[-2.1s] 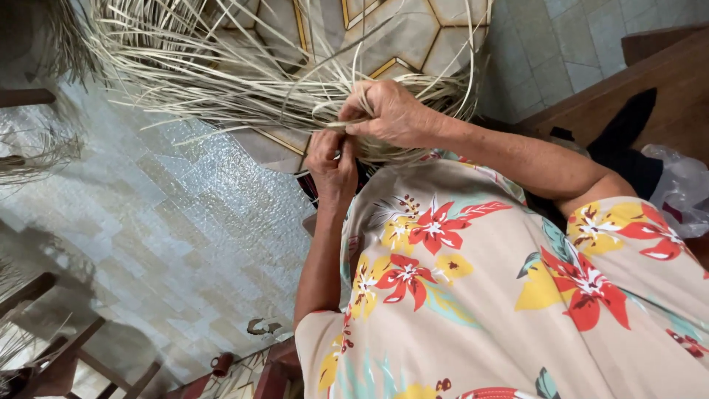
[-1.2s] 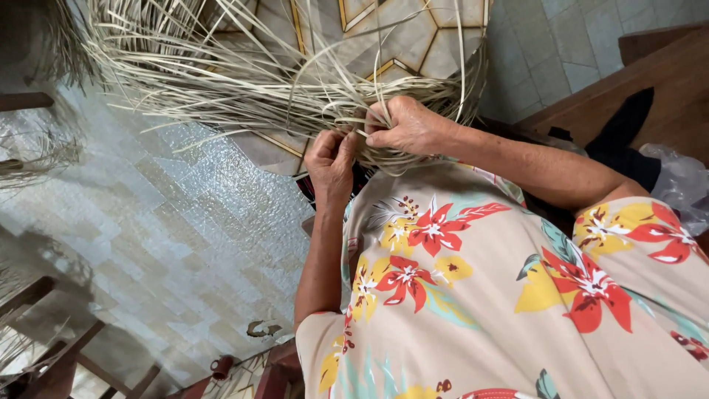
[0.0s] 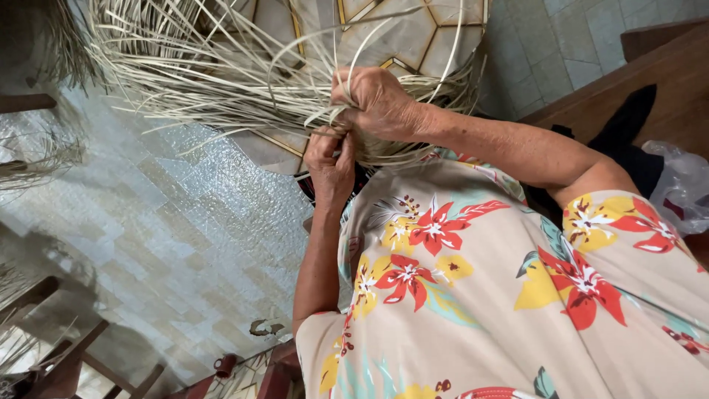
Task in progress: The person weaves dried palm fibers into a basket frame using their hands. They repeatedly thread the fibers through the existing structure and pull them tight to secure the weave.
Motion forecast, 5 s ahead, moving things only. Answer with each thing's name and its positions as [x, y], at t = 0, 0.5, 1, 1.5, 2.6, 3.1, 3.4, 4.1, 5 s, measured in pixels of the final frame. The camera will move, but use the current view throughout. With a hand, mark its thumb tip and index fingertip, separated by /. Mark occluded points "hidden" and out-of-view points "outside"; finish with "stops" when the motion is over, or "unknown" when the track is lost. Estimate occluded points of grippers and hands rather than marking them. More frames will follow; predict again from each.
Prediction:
left hand: [348, 132]/[351, 138] [349, 124]/[348, 133] [329, 116]/[329, 118] [301, 128]/[317, 139] [335, 129]/[330, 140] [308, 123]/[325, 131] [396, 182]/[400, 179] [336, 144]/[335, 143] [343, 133]/[348, 136]
right hand: [345, 114]/[347, 116] [388, 157]/[414, 105] [384, 157]/[388, 156] [382, 155]/[386, 157] [345, 135]/[334, 123] [319, 233]/[308, 223] [370, 121]/[367, 113] [360, 162]/[368, 151] [320, 136]/[329, 129]

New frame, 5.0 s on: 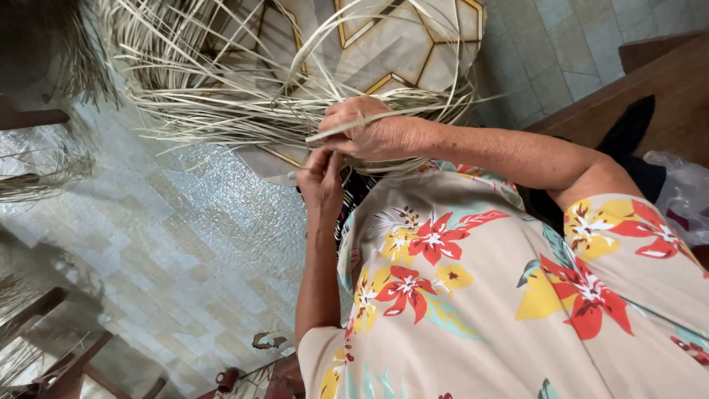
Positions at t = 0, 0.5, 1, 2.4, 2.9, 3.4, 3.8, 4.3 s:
right hand: [324, 148]/[332, 141] [345, 176]/[351, 171] [359, 158]/[368, 157] [357, 153]/[358, 144] [367, 154]/[365, 157] [342, 138]/[339, 138] [350, 165]/[352, 160] [368, 150]/[376, 150]

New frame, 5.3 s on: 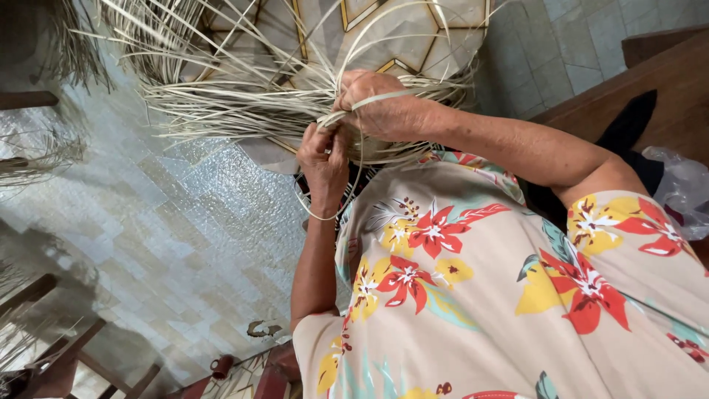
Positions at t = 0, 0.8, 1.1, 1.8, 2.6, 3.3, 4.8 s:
left hand: [343, 128]/[344, 121] [340, 122]/[349, 123] [340, 122]/[346, 124] [243, 102]/[239, 106] [347, 128]/[332, 131] [355, 125]/[339, 119] [340, 153]/[325, 166]
right hand: [338, 120]/[336, 118] [370, 139]/[368, 124] [415, 220]/[411, 210] [401, 161]/[404, 164] [395, 153]/[397, 155] [390, 154]/[397, 155] [345, 129]/[343, 130]

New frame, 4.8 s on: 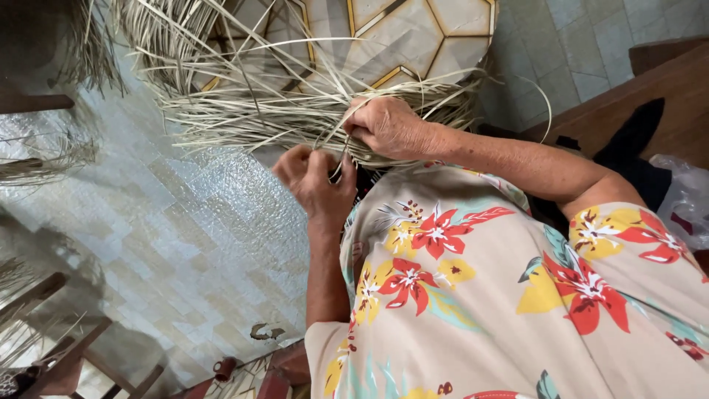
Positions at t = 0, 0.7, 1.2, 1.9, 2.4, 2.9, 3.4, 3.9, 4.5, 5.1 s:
left hand: [346, 155]/[331, 167] [331, 147]/[323, 139] [250, 175]/[247, 182] [324, 167]/[322, 172] [330, 150]/[326, 142] [312, 158]/[310, 161] [344, 148]/[333, 146] [345, 153]/[344, 156] [341, 146]/[337, 144] [341, 143]/[343, 143]
right hand: [351, 132]/[350, 133] [356, 158]/[369, 138] [360, 160]/[371, 145] [359, 163]/[364, 149] [356, 164]/[369, 151] [358, 164]/[369, 151] [364, 179]/[370, 155] [359, 176]/[363, 155] [330, 144]/[333, 143] [344, 164]/[346, 160]

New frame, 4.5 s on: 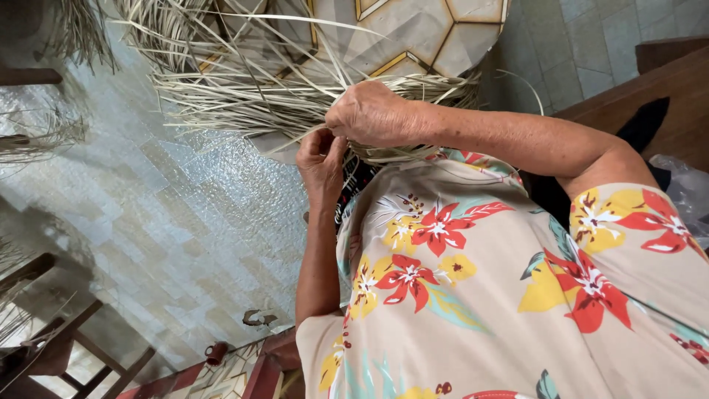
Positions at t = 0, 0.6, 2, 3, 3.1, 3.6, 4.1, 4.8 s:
left hand: [345, 134]/[341, 131] [345, 131]/[347, 130] [351, 130]/[349, 131] [352, 125]/[359, 138] [356, 125]/[359, 135] [353, 130]/[353, 139] [350, 121]/[351, 131] [354, 123]/[357, 124]
right hand: [333, 131]/[337, 129] [349, 153]/[350, 148] [350, 124]/[344, 121] [370, 134]/[390, 137] [374, 138]/[392, 137] [371, 131]/[363, 140] [345, 126]/[357, 120] [372, 134]/[388, 131]

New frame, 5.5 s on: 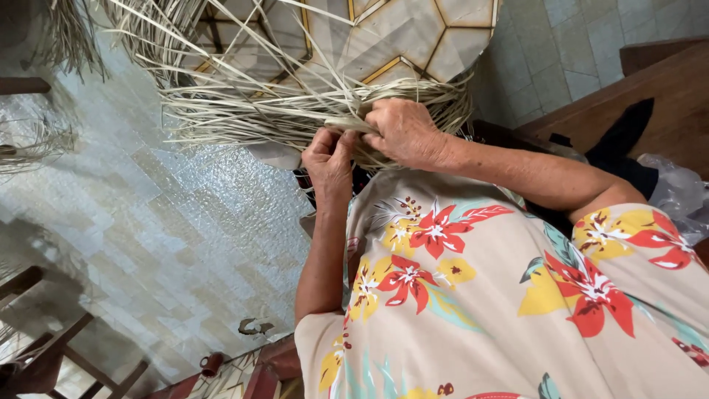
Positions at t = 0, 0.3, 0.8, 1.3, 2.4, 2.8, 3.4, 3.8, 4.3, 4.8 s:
left hand: [351, 128]/[353, 140] [346, 125]/[349, 139] [335, 122]/[342, 132] [340, 126]/[338, 118] [338, 124]/[338, 131] [318, 109]/[319, 112] [345, 128]/[335, 120] [348, 124]/[339, 127] [339, 124]/[333, 133] [310, 135]/[312, 148]
right hand: [368, 139]/[380, 131] [365, 140]/[372, 135] [349, 137]/[336, 140] [334, 117]/[349, 117] [356, 203]/[357, 187] [390, 156]/[392, 157] [372, 161]/[385, 154] [344, 125]/[335, 120] [344, 123]/[341, 123] [339, 127]/[336, 128]

